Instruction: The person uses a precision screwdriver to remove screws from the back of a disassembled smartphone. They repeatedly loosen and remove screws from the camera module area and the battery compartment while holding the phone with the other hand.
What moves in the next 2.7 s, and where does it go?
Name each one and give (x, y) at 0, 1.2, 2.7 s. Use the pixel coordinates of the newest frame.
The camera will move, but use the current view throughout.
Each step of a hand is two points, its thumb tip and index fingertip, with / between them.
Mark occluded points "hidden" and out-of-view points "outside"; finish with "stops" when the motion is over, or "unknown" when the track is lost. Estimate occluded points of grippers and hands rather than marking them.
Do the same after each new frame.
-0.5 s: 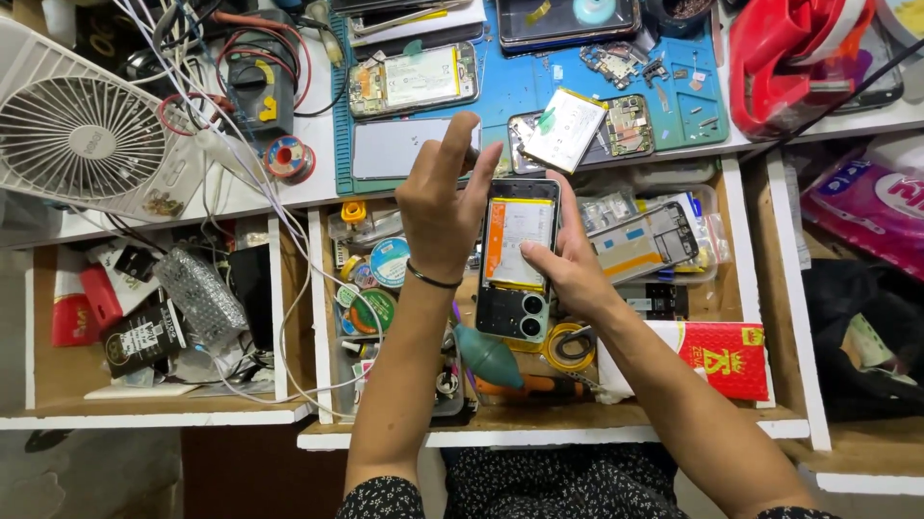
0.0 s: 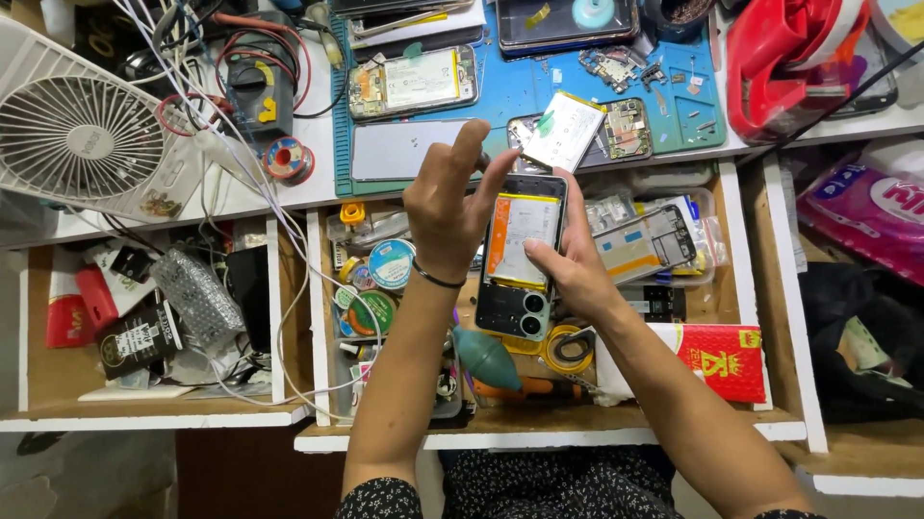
left hand: (511, 164)/(484, 126) (497, 161)/(478, 125) (492, 166)/(470, 124)

